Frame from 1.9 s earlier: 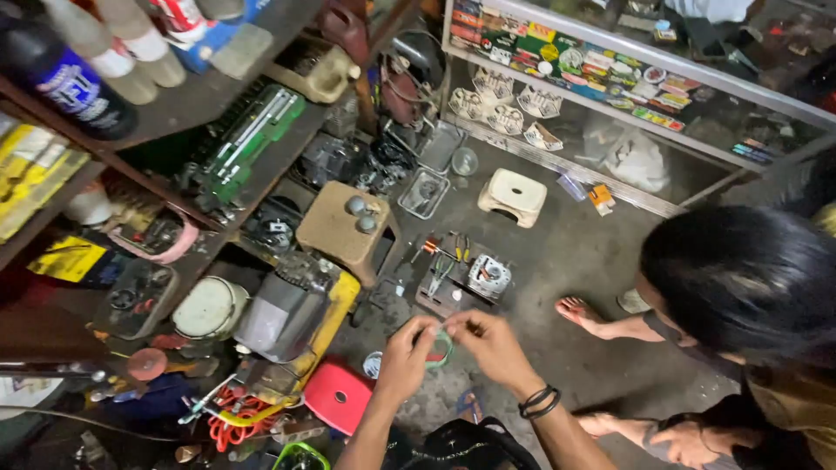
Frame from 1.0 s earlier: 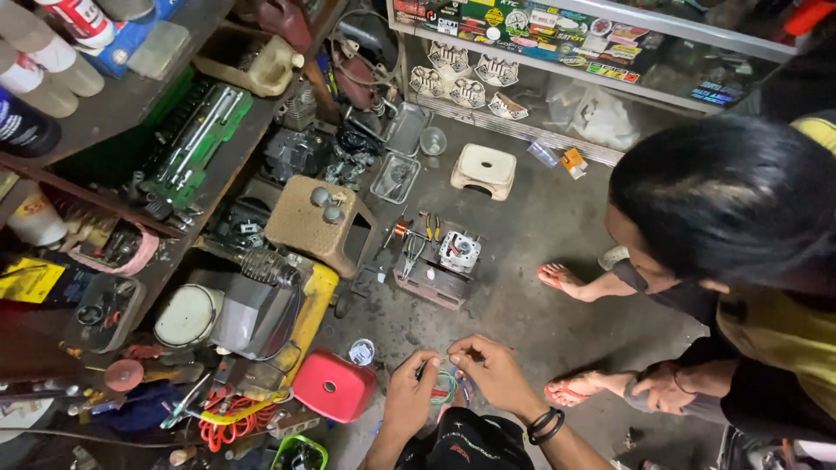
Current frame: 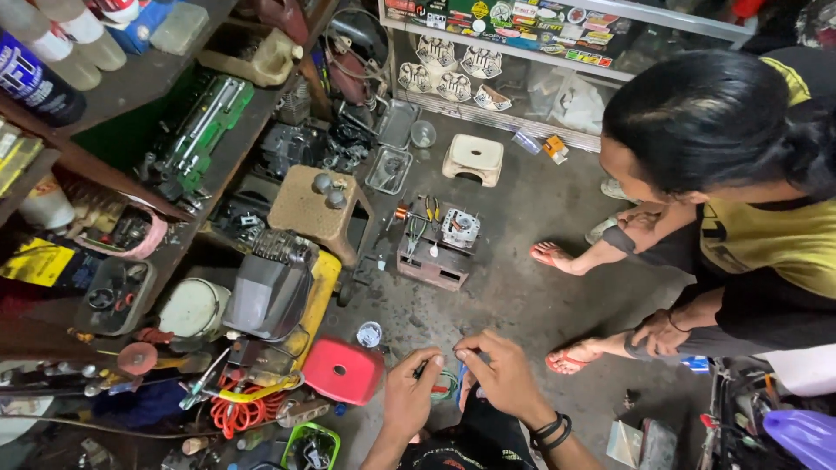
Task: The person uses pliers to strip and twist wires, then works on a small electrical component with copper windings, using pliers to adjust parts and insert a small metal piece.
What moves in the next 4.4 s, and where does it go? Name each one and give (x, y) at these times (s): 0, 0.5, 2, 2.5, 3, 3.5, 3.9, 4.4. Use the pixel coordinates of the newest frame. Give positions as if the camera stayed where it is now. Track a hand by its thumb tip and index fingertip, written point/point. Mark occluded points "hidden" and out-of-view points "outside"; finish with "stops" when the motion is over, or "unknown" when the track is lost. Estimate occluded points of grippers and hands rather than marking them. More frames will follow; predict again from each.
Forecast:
yellow-handled cutting pliers: (432, 209) (432, 209) (433, 209) (435, 208) (436, 201) (442, 166) (488, 251) (469, 268)
coil of green wire: (443, 385) (480, 311) (414, 264) (410, 278) (410, 278) (419, 261) (445, 263) (447, 269)
left hand: (439, 358)/(444, 356) (473, 293)/(478, 295) (403, 257)/(411, 256) (399, 271)/(409, 270) (399, 271)/(408, 270) (408, 253)/(416, 252) (437, 248)/(443, 249) (443, 254)/(447, 254)
right hand: (463, 350)/(457, 354) (496, 279)/(495, 287) (441, 201)/(430, 205) (435, 201)/(432, 208) (442, 192)/(428, 194) (449, 173)/(454, 167) (507, 250)/(475, 247) (460, 270)/(465, 276)

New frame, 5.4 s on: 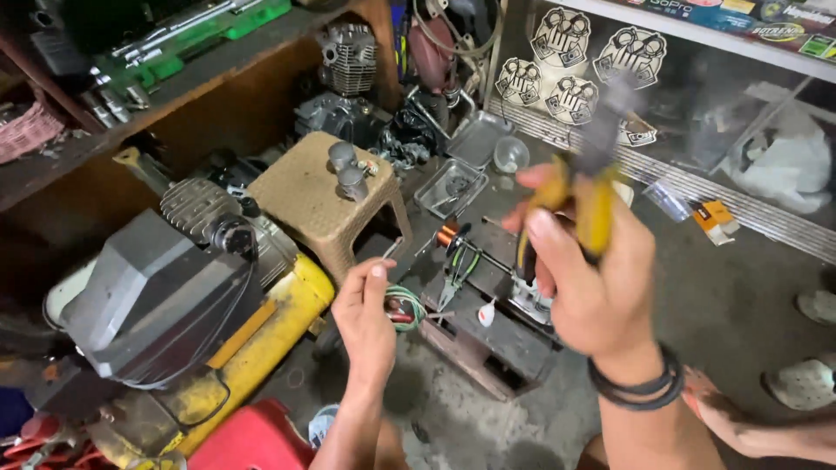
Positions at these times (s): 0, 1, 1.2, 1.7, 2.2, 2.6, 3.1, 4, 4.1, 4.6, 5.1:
yellow-handled cutting pliers: (581, 189) (498, 342) (504, 343) (505, 350) (501, 355) (493, 354) (491, 351) (494, 357) (495, 358) (492, 354) (490, 361)
coil of green wire: (404, 308) (471, 349) (480, 352) (482, 357) (484, 356) (477, 368) (472, 361) (473, 365) stops
left hand: (376, 269)/(392, 267) (459, 304)/(473, 307) (472, 308)/(480, 318) (477, 317)/(484, 316) (479, 318)/(487, 312) (467, 322)/(473, 325) (464, 319)/(471, 325) stops
right hand: (542, 214)/(527, 182) (492, 350)/(495, 324) (496, 350)/(499, 320) (500, 360)/(500, 327) (500, 367)/(501, 335) (492, 367)/(499, 344) (491, 368)/(490, 334) (499, 373)/(511, 373) (500, 373)/(511, 374) (498, 369)/(509, 365) (483, 366)/(486, 355)

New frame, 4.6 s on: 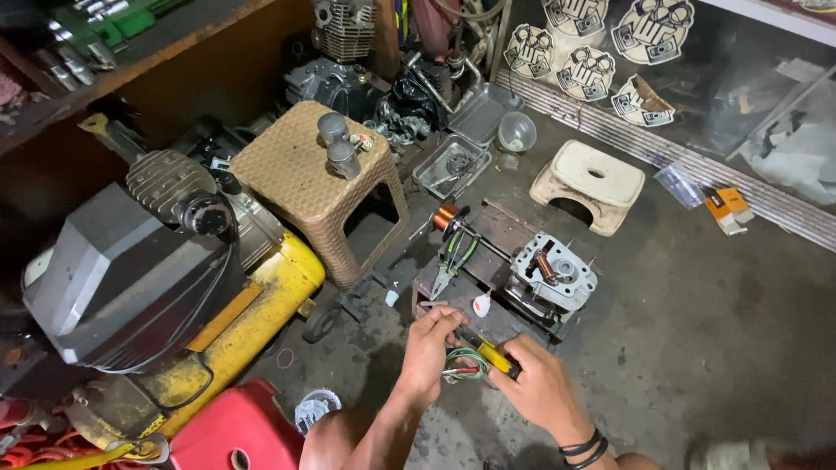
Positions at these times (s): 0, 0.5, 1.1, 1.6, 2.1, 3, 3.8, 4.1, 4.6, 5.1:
yellow-handled cutting pliers: (489, 351) (486, 357) (475, 414) outside hidden hidden hidden hidden hidden hidden
coil of green wire: (464, 366) (468, 371) (464, 432) hidden hidden hidden hidden hidden hidden hidden
left hand: (456, 315)/(466, 325) (456, 319)/(463, 327) (426, 373)/(424, 397) unknown
right hand: (494, 367)/(506, 364) (479, 362)/(482, 350) (466, 403)/(460, 400) outside/(498, 394) unknown

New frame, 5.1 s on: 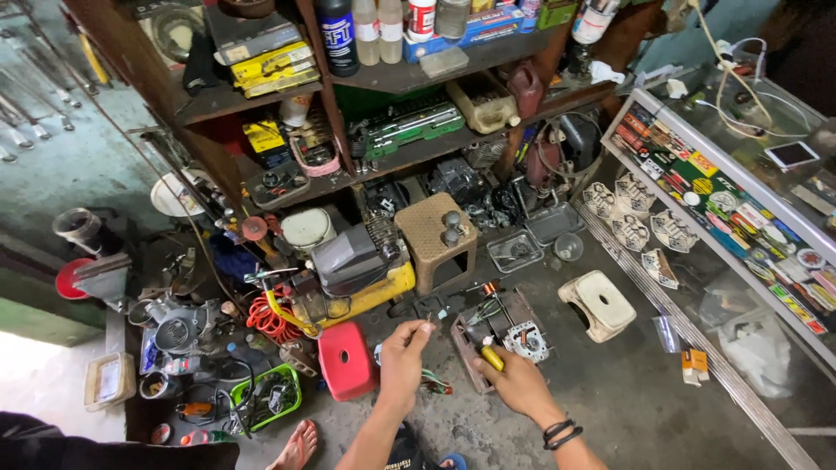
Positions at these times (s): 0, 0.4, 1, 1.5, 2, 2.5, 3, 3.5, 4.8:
yellow-handled cutting pliers: (489, 354) (461, 324) (360, 279) (285, 274) (299, 228) (301, 211) (264, 205) (135, 123) (160, 143)
coil of green wire: (432, 381) (398, 378) hidden hidden hidden (294, 307) (254, 316) hidden hidden
short thin piece of wire: (428, 320) (405, 314) (328, 287) (252, 288) (280, 244) (268, 279) (199, 262) (123, 243) (114, 192)
left hand: (427, 326)/(435, 328) (402, 322)/(410, 315) (323, 292)/(328, 290) (244, 292)/(249, 290) (277, 245)/(281, 249) (269, 279)/(274, 283) (225, 290)/(233, 295) (115, 249)/(124, 249) (108, 199)/(115, 197)
right hand: (475, 359)/(487, 347) (435, 327)/(434, 323) (331, 282)/(332, 283) (261, 283)/(258, 280) (281, 233)/(280, 235) (286, 208)/(302, 219) (242, 195)/(251, 198) (113, 123)/(133, 116) (114, 188)/(113, 185)

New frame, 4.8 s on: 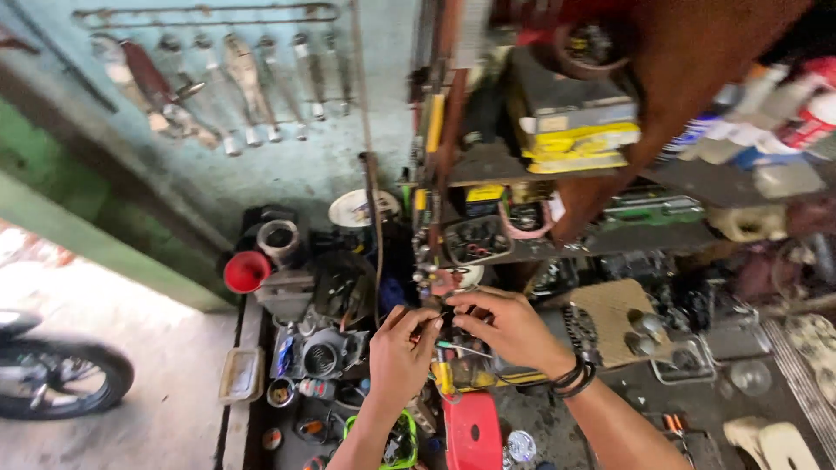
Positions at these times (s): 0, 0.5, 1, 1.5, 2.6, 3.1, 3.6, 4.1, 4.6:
coil of green wire: hidden hidden hidden hidden (560, 337) (541, 327) (496, 304) (390, 193) (407, 202)
short thin piece of wire: (445, 315) (586, 331) (642, 345) (635, 330) (571, 344) (563, 338) (569, 328) (565, 358) (567, 372)
left hand: (436, 321)/(437, 315) (588, 333)/(583, 335) (647, 349)/(639, 348) (574, 320)/(566, 321) (561, 354)/(535, 329) (540, 348)/(517, 324) (494, 323)/(483, 305) (392, 200)/(381, 192) (422, 206)/(410, 198)
right hand: (457, 319)/(445, 303) (592, 329)/(589, 335) (643, 343)/(640, 345) (645, 320)/(637, 322) (582, 346)/(578, 350) (571, 339)/(569, 343) (581, 331)/(576, 335) (577, 363)/(568, 368) (577, 378)/(566, 380)

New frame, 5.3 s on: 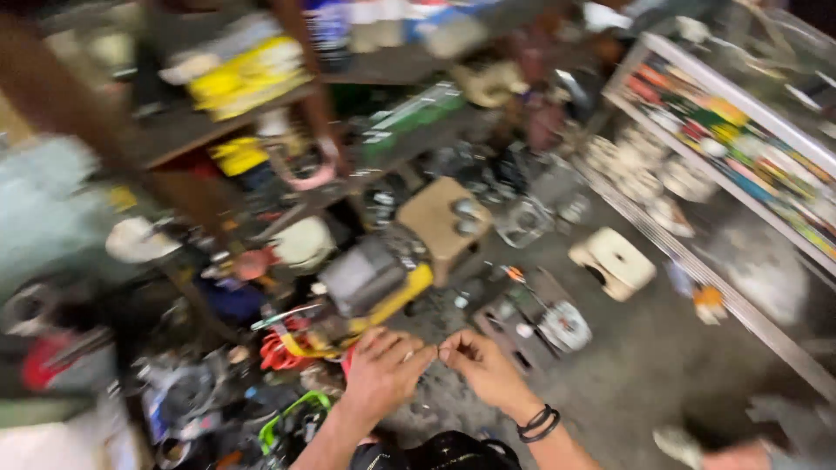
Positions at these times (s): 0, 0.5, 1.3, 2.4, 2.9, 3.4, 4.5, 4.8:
short thin piece of wire: (439, 349) (703, 452) (797, 310) hidden hidden hidden hidden (535, 291)
left hand: (421, 347)/(431, 352) (701, 445)/(690, 450) (807, 305)/(803, 303) (729, 231)/(720, 226) (664, 291)/(663, 297) (683, 286)/(669, 284) (687, 431)/(665, 431) (580, 301)/(572, 298)
right hand: (443, 352)/(447, 357) (721, 453)/(704, 458) (788, 316)/(785, 321) (776, 195)/(767, 203) (662, 201)/(663, 207) (635, 225)/(626, 224) (607, 244)/(607, 238) (534, 285)/(537, 284)

